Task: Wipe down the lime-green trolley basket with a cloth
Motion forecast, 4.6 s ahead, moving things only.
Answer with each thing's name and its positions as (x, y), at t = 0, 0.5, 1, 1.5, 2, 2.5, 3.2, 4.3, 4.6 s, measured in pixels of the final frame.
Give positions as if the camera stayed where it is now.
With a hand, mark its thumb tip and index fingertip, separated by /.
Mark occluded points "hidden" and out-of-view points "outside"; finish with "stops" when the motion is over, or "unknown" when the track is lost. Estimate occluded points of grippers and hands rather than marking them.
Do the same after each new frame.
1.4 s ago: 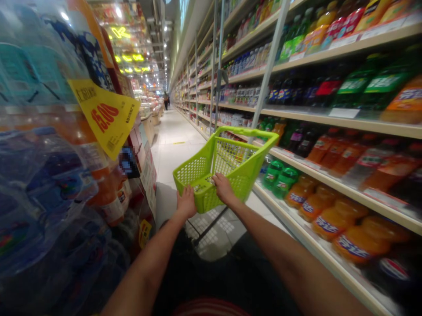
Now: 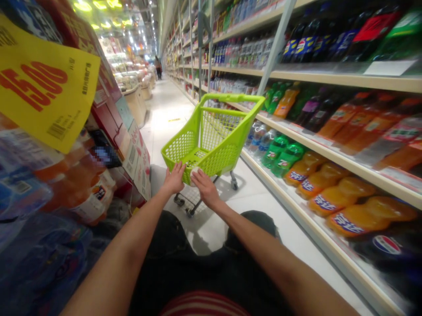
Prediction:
lime-green shopping trolley: (208, 145) (204, 142) (203, 143) (202, 146) (202, 152) (205, 155) stops
small white cloth: (194, 175) (195, 177) (195, 179) (197, 180) (208, 173) (213, 171) (224, 170) (203, 173) (221, 171)
left hand: (181, 183)/(185, 165) (180, 184)/(184, 165) (180, 186)/(185, 167) (184, 188)/(192, 171) (178, 183)/(183, 167) (187, 190)/(190, 173) (187, 196)/(190, 176) stops
right hand: (198, 186)/(189, 180) (194, 188)/(188, 184) (196, 189)/(189, 184) (196, 191)/(190, 187) (213, 180)/(204, 171) (216, 179)/(207, 171) (223, 175)/(218, 169) (205, 180)/(198, 175) (221, 177)/(215, 169)

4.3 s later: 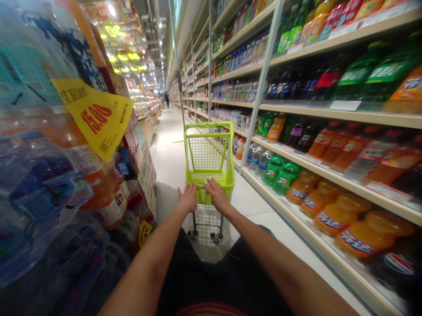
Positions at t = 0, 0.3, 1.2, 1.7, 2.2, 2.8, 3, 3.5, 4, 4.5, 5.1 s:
lime-green shopping trolley: (209, 169) (209, 169) (209, 168) (209, 168) (207, 161) (204, 160) (203, 159) (201, 161) (202, 161) (204, 161) (206, 162)
small white cloth: (208, 184) (223, 183) (205, 184) (204, 184) (204, 176) (200, 176) (190, 172) (213, 174) (203, 178) (190, 182) (189, 182)
left hand: (193, 204)/(196, 186) (195, 204)/(196, 185) (192, 203)/(194, 185) (190, 201)/(190, 183) (188, 192)/(190, 177) (189, 187)/(189, 174) (187, 187)/(188, 174) (183, 188)/(187, 175) (184, 199)/(184, 183) (188, 187)/(190, 183) (189, 194)/(185, 191)
right hand: (210, 190)/(203, 186) (224, 189)/(218, 181) (208, 191)/(201, 186) (207, 190)/(199, 184) (206, 181)/(200, 177) (200, 177)/(197, 172) (192, 177)/(188, 172) (213, 177)/(208, 172) (205, 182)/(198, 178) (194, 189)/(187, 183) (190, 190)/(184, 188)

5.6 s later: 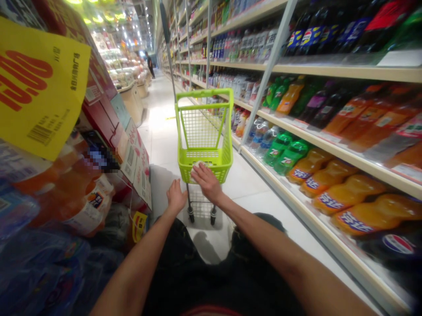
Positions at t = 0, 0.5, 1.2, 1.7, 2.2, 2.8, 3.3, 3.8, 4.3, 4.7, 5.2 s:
small white cloth: (197, 169) (206, 182) (220, 176) (228, 169) (224, 162) (224, 161) (211, 180) (196, 178) (191, 168) (193, 166) (198, 174)
left hand: (184, 192)/(178, 180) (196, 196)/(195, 180) (204, 195)/(207, 177) (210, 194)/(214, 176) (206, 188)/(209, 171) (203, 187)/(205, 169) (193, 192)/(195, 175) (186, 192)/(186, 176) (183, 188)/(182, 172) (183, 187)/(182, 170) (188, 189)/(188, 172)
right hand: (198, 181)/(189, 176) (208, 190)/(199, 185) (222, 185)/(214, 178) (228, 182)/(222, 171) (226, 173)/(222, 162) (224, 174)/(218, 163) (214, 187)/(204, 180) (199, 187)/(190, 184) (193, 180)/(184, 176) (198, 176)/(188, 171) (204, 184)/(195, 179)

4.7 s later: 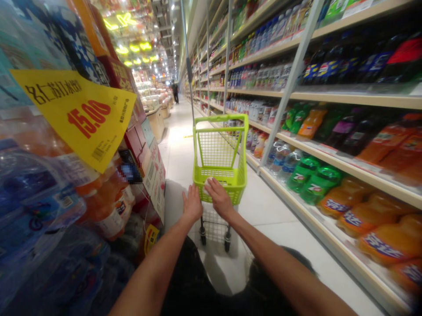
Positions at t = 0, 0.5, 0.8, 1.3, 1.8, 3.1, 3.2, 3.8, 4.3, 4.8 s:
lime-green shopping trolley: (220, 165) (219, 165) (219, 164) (220, 166) (221, 174) (222, 184) stops
small white cloth: (208, 184) (213, 193) (213, 187) (234, 185) (242, 192) (230, 203) (240, 204) (248, 205) (235, 204) (229, 206)
left hand: (197, 204)/(198, 188) (202, 206)/(203, 190) (203, 204)/(204, 188) (201, 198)/(204, 182) (201, 213)/(203, 193) (205, 226)/(208, 203) (206, 227)/(210, 204) (206, 223)/(209, 202) (203, 222)/(206, 202) (206, 221)/(206, 200)
right hand: (213, 195)/(203, 188) (218, 203)/(209, 197) (217, 199)/(208, 193) (238, 189)/(230, 181) (247, 199)/(239, 189) (236, 211)/(225, 203) (248, 212)/(237, 202) (252, 214)/(242, 202) (243, 213)/(231, 204) (236, 214)/(225, 204)

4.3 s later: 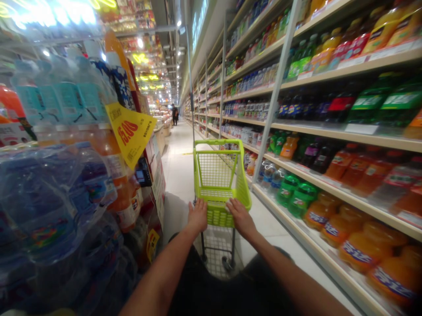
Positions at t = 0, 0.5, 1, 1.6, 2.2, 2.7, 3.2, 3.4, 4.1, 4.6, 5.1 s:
small white cloth: (229, 205) (225, 206) (223, 204) (230, 204) (237, 202) (237, 201) (224, 201) (244, 199) (223, 202) (229, 202) (229, 200)
right hand: (235, 212)/(226, 204) (230, 213)/(221, 205) (228, 211)/(221, 204) (234, 211)/(227, 202) (240, 209)/(234, 201) (240, 207)/(232, 200) (229, 209)/(221, 202) (245, 207)/(238, 200) (229, 210)/(220, 203) (233, 210)/(226, 203) (233, 209)/(225, 202)

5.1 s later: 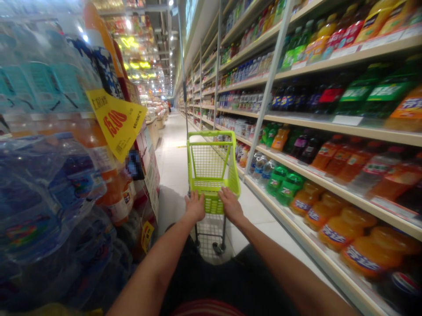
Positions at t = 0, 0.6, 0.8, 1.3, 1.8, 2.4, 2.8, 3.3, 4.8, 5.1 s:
left hand: (201, 210)/(202, 194) (202, 211)/(203, 194) (201, 210)/(202, 195) (202, 208)/(203, 194) (202, 210)/(203, 194) (201, 209)/(202, 194) (203, 210)/(204, 194) (203, 210)/(204, 194) (204, 195)/(206, 195) (213, 199)/(215, 196)

